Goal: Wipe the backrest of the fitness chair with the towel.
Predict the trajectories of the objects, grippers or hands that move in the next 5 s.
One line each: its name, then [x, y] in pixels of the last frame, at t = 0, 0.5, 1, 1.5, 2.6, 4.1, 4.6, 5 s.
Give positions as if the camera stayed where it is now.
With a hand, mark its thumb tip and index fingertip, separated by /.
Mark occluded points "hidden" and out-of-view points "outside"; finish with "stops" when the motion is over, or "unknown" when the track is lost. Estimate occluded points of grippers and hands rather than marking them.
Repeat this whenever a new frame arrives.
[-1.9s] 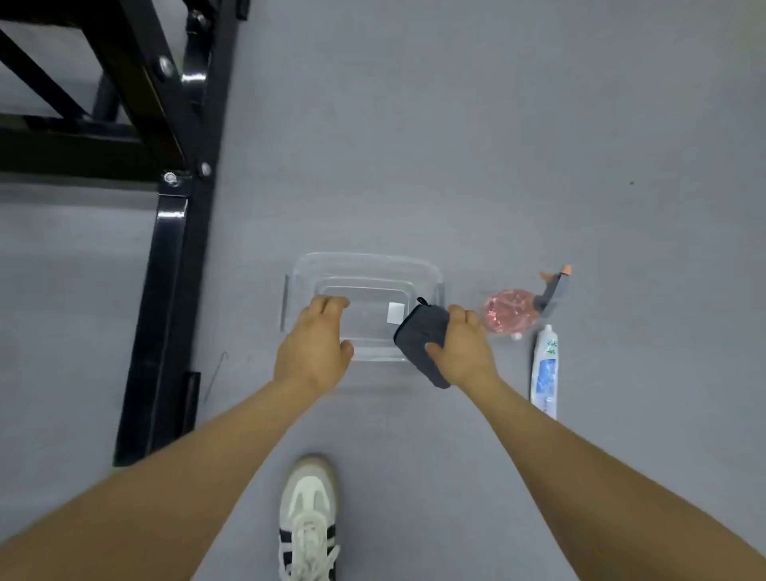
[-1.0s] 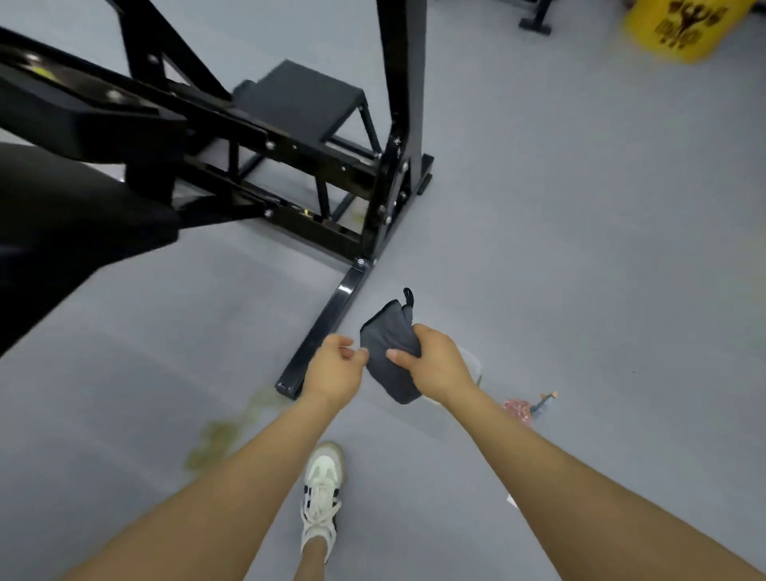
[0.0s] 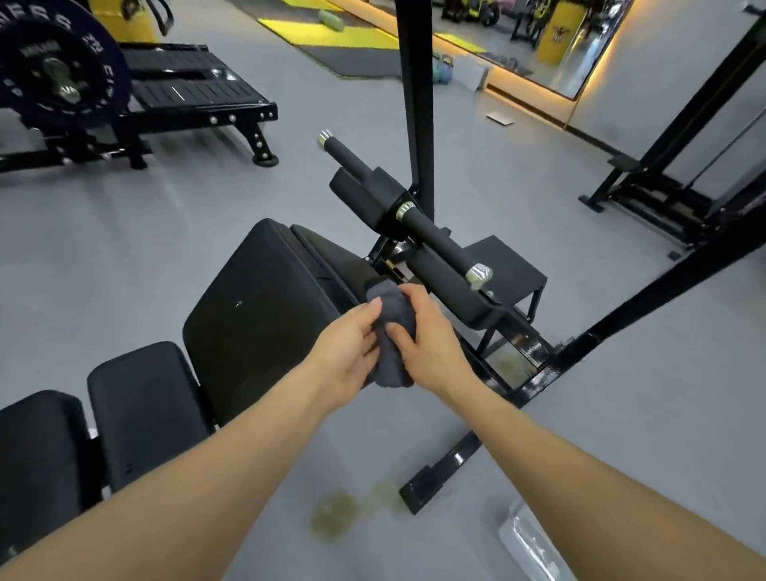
dark gray towel: [391, 331] [336, 258] [306, 272] [285, 253] [262, 229] [284, 278] [265, 264] [257, 238]
left hand: [381, 305]/[395, 304] [277, 266]/[279, 258] [258, 280]/[251, 259] [257, 282]/[249, 259] [257, 283]/[248, 258] [243, 312]/[226, 288] stops
right hand: [389, 323]/[391, 287] [339, 250]/[337, 229] [310, 285]/[295, 255] [288, 264]/[272, 238] [260, 237]/[251, 219] [282, 302]/[264, 282] [269, 283]/[253, 265] [257, 250]/[245, 235]

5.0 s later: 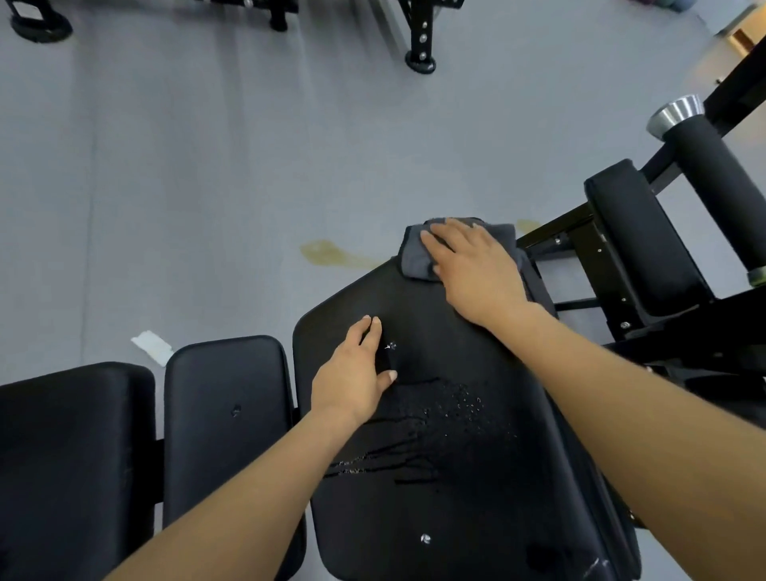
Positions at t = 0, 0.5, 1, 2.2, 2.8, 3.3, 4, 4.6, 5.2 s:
dark gray towel: [449, 248] [455, 247] [472, 303] [483, 337] [492, 383] [493, 384] [515, 425] [488, 540] [549, 530]
left hand: [391, 363]/[375, 310] [391, 364]/[375, 310] [392, 366]/[375, 313] [398, 395]/[367, 338] [406, 441]/[373, 380] [427, 480]/[404, 414] [427, 487]/[403, 414] [380, 504]/[412, 436] [380, 503]/[413, 438]
right hand: [442, 267]/[431, 233] [451, 263]/[440, 225] [472, 329]/[458, 295] [475, 358]/[452, 322] [482, 400]/[457, 353] [485, 395]/[464, 351] [505, 443]/[497, 388] [491, 570]/[476, 501] [535, 555]/[555, 514]

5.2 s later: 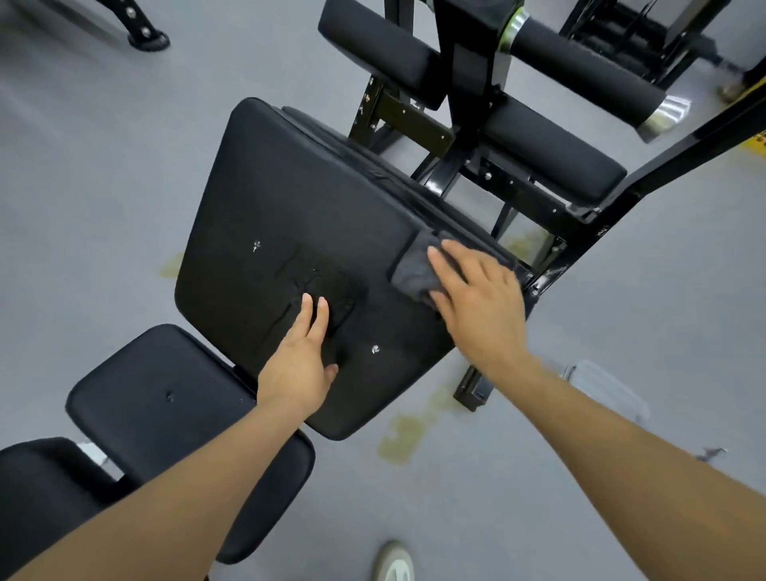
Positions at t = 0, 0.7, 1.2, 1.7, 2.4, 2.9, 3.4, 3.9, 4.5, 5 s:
dark gray towel: [437, 270] [359, 296] [326, 269] [302, 256] [302, 289] [263, 279] [237, 262] [217, 243] [214, 224] [208, 208]
left hand: [332, 358]/[320, 294] [279, 364]/[257, 305] [280, 363]/[258, 306] [280, 360]/[255, 303] [268, 347]/[249, 297] [222, 317]/[194, 280] [222, 318]/[194, 279] [221, 318]/[195, 281] [219, 318]/[192, 279] [216, 323]/[188, 285]
right hand: [439, 292]/[434, 257] [358, 319]/[347, 277] [329, 294]/[311, 254] [305, 281]/[293, 241] [316, 309]/[289, 280] [283, 308]/[250, 281] [258, 287]/[226, 266] [235, 261]/[203, 236] [238, 224]/[204, 203] [212, 224]/[185, 195]

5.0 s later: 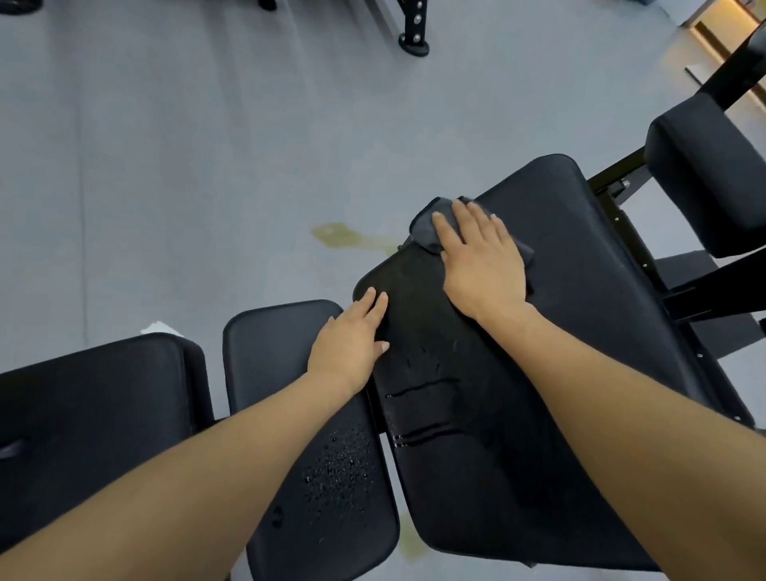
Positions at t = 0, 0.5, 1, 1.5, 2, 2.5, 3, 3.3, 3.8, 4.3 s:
dark gray towel: [455, 231] [410, 287] [403, 329] [400, 345] [399, 342] [393, 333] [396, 338] [406, 308] [435, 435] [447, 452]
left hand: [386, 337]/[383, 285] [345, 362]/[339, 306] [347, 363]/[341, 307] [347, 364]/[341, 308] [347, 363]/[340, 307] [347, 362]/[340, 308] [347, 364]/[340, 309] [348, 363]/[341, 308] [355, 430]/[360, 362] [349, 480]/[350, 390]
right hand: [448, 247]/[442, 207] [421, 306]/[394, 259] [409, 344]/[401, 319] [401, 367]/[387, 350] [404, 363]/[386, 346] [396, 357]/[378, 335] [396, 361]/[375, 342] [423, 324]/[397, 307] [442, 464]/[399, 438] [454, 486]/[415, 455]

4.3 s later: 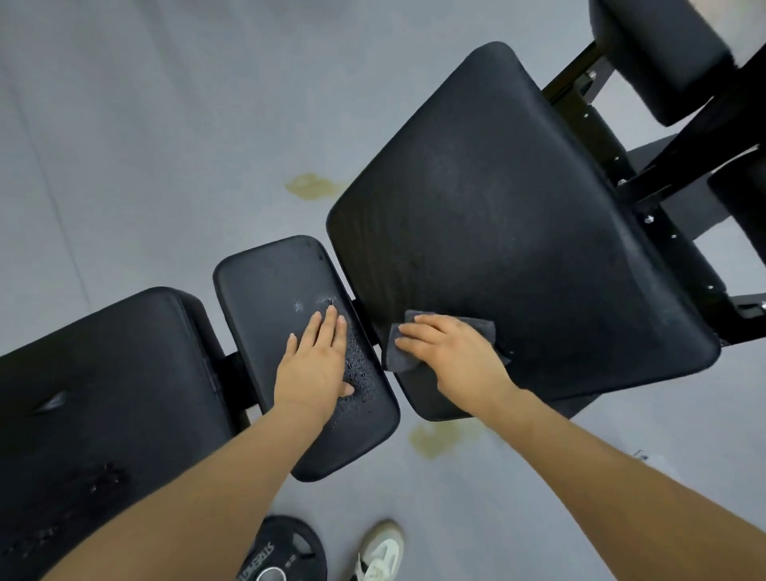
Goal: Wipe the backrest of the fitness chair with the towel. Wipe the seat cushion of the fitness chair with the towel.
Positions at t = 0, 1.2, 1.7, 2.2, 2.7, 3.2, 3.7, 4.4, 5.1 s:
dark gray towel: [429, 339] [472, 358] [491, 368] [483, 366] [457, 342] [393, 276] [445, 394] [464, 344] [430, 404]
left hand: [351, 379]/[337, 307] [348, 382]/[338, 309] [350, 378]/[344, 308] [362, 380]/[374, 315] [352, 387]/[329, 304] [349, 385]/[330, 303] [344, 389]/[326, 305] [381, 362]/[388, 314] [416, 357]/[421, 342]
right hand: [437, 364]/[402, 347] [483, 374]/[451, 350] [500, 381]/[468, 353] [497, 395]/[465, 354] [457, 358]/[443, 319] [376, 287]/[370, 282] [430, 413]/[415, 410] [465, 353]/[459, 320] [436, 353]/[413, 370]

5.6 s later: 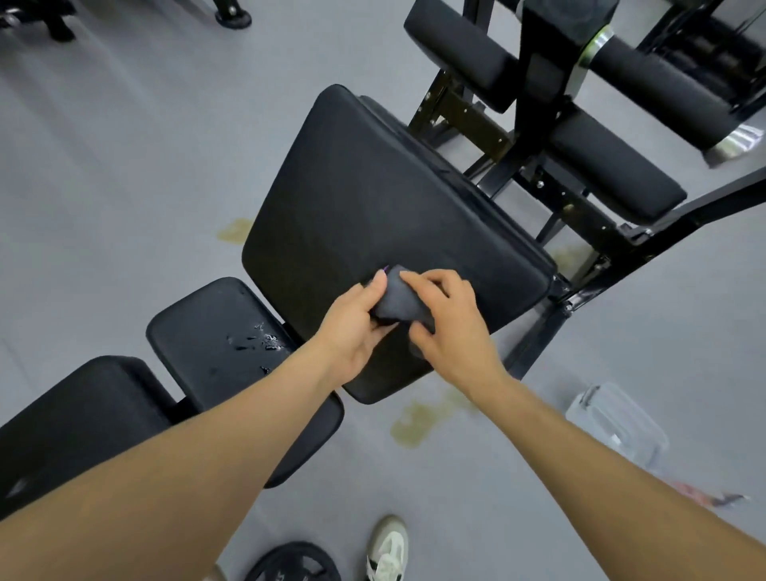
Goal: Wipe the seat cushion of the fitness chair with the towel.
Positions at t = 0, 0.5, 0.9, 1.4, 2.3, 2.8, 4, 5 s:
dark gray towel: [402, 304] [390, 316] [333, 364] [313, 346] [221, 282] [218, 281] [200, 389] [198, 380]
left hand: [381, 273]/[400, 273] [334, 346]/[338, 304] [262, 383]/[260, 344] [234, 379]/[220, 341] [196, 370]/[154, 320] [191, 371]/[152, 318] [169, 407]/[135, 363] [170, 407]/[137, 365]
right hand: [416, 318]/[407, 268] [395, 342]/[384, 307] [348, 400]/[330, 365] [329, 356]/[312, 334] [229, 289]/[219, 262] [228, 284]/[218, 262] [227, 399]/[201, 385] [223, 403]/[191, 378]

